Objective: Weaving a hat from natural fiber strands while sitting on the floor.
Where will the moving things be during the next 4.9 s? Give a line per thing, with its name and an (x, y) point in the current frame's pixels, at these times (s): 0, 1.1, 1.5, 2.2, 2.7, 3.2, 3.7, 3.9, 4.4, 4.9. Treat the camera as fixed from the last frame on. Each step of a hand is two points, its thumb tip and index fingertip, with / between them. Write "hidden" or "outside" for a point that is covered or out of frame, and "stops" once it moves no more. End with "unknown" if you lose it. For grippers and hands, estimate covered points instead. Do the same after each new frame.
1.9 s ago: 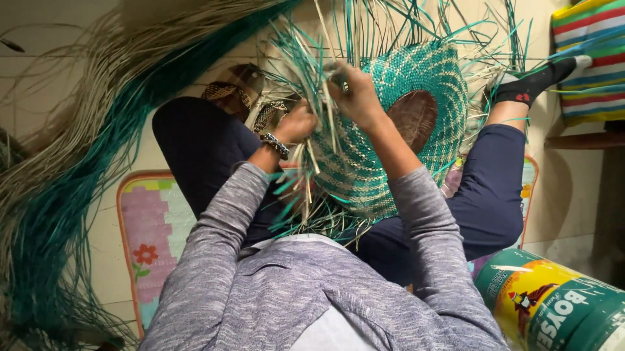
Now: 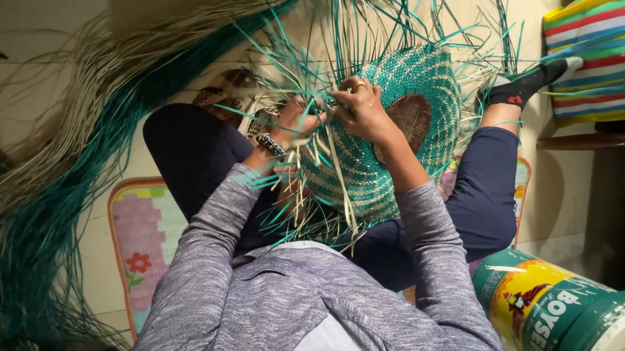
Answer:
left hand: (330, 115)/(326, 112) (326, 120)/(319, 116) (324, 99)/(312, 108) (324, 118)/(324, 106) (336, 114)/(319, 113) (311, 104)/(298, 116) (296, 125)/(294, 130) (295, 124)/(295, 128) (296, 126)/(300, 126) (300, 120)/(303, 118)
right hand: (330, 112)/(332, 101) (341, 140)/(342, 139) (331, 172)/(315, 170) (339, 117)/(335, 100) (390, 81)/(387, 86) (275, 154)/(264, 147) (334, 143)/(311, 125) (356, 170)/(356, 112) (303, 122)/(304, 118) (310, 125)/(316, 119)

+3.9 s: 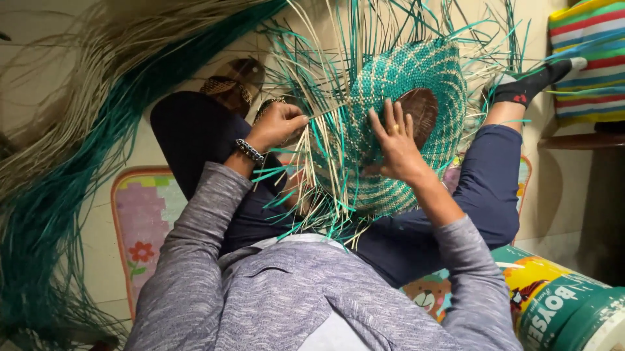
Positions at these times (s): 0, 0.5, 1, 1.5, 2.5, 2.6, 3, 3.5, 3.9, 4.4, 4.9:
left hand: (305, 120)/(306, 124) (307, 122)/(311, 122) (310, 116)/(313, 114) (303, 120)/(312, 117) (311, 117)/(317, 115) (309, 113)/(314, 114) (314, 115)/(318, 115) (317, 113)/(319, 112) (318, 109)/(311, 114) (309, 102)/(308, 105) (320, 114)/(318, 114)
right hand: (365, 169)/(368, 109) (313, 118)/(315, 114) (321, 122)/(327, 115) (314, 114)/(316, 100) (321, 114)/(323, 98) (313, 109)/(324, 99) (320, 105)/(321, 103) (321, 113)/(326, 115) (324, 114)/(324, 105) (326, 106)/(328, 103) (321, 100)/(337, 98)

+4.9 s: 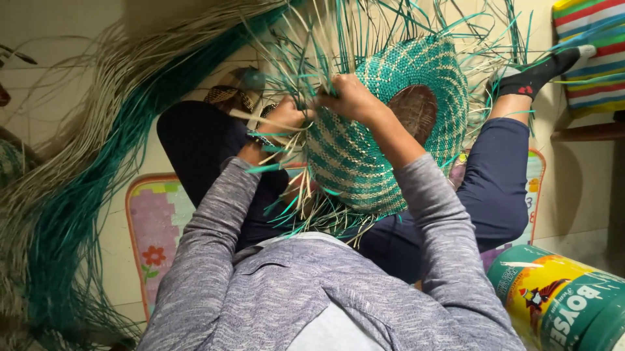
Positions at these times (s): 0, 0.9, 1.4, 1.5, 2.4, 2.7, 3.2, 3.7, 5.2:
left hand: (317, 117)/(315, 117) (322, 114)/(325, 107) (326, 108)/(322, 104) (330, 107)/(324, 101) (316, 121)/(313, 124) (324, 110)/(325, 108) (327, 95)/(328, 106) (312, 96)/(313, 92) (343, 113)/(320, 109)
right hand: (315, 103)/(332, 100) (331, 113)/(332, 113) (331, 112)/(334, 112) (327, 104)/(334, 105) (335, 124)/(339, 123) (336, 97)/(334, 89) (339, 96)/(345, 107) (348, 126)/(349, 129) (348, 104)/(346, 102)

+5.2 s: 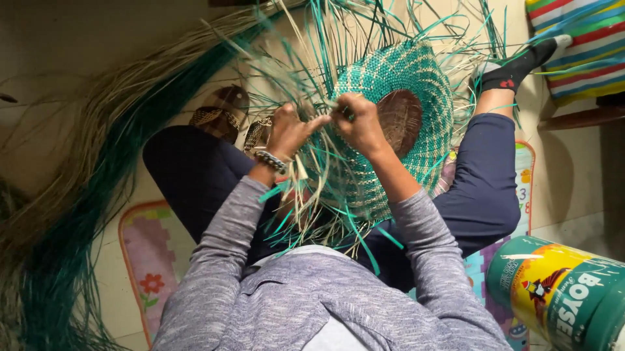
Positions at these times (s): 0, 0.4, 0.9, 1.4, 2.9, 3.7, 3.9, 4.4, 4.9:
left hand: (332, 119)/(310, 117) (320, 112)/(313, 113) (293, 131)/(292, 137) (294, 128)/(295, 131) (296, 131)/(299, 135) (301, 126)/(303, 125) (301, 126)/(304, 126) (308, 121)/(304, 122) (299, 124)/(293, 131)
right hand: (336, 111)/(334, 109) (297, 127)/(292, 132) (283, 174)/(262, 163) (345, 177)/(357, 118) (297, 128)/(314, 120) (305, 121)/(307, 124) (296, 111)/(315, 108) (306, 117)/(308, 112) (310, 124)/(312, 119)

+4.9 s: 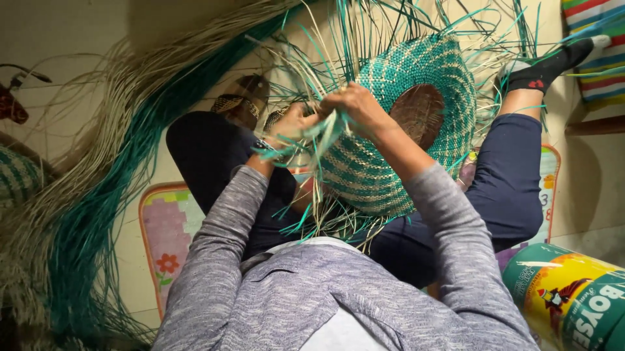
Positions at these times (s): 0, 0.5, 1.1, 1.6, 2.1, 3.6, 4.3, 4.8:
left hand: (315, 117)/(309, 123) (321, 118)/(320, 118) (319, 113)/(310, 108) (308, 113)/(311, 104) (313, 108)/(324, 112) (326, 107)/(324, 100) (327, 109)/(330, 106) (317, 103)/(312, 99)
right hand: (326, 117)/(328, 111) (333, 123)/(331, 120) (338, 117)/(331, 109) (335, 117)/(339, 110) (339, 116)/(342, 115) (333, 95)/(340, 91) (337, 81)/(341, 82) (343, 110)/(344, 110)

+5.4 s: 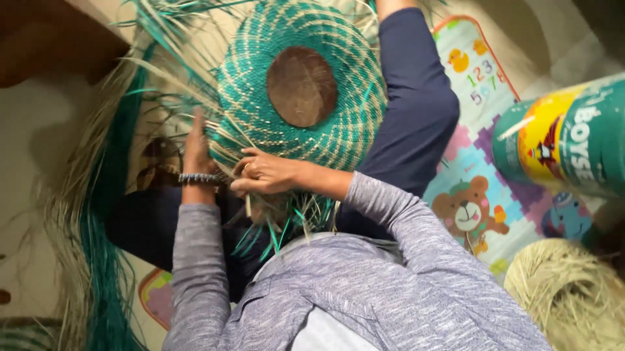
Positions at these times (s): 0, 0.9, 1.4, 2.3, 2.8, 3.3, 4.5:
teal and cream woven hat: (298, 90) (295, 94) (287, 94) (289, 89) (302, 83) (309, 100) (323, 100)
left hand: (198, 110)/(207, 111) (219, 128)/(204, 133) (222, 120)/(206, 130) (238, 138)/(232, 131) (256, 134)/(263, 140) (264, 152)/(269, 157) (255, 166)/(245, 157)
right hand: (238, 186)/(245, 195) (226, 205)/(225, 188) (232, 199)/(233, 191) (250, 195)/(247, 185) (270, 179)/(262, 174) (315, 282)/(292, 282) (365, 163)/(346, 171)

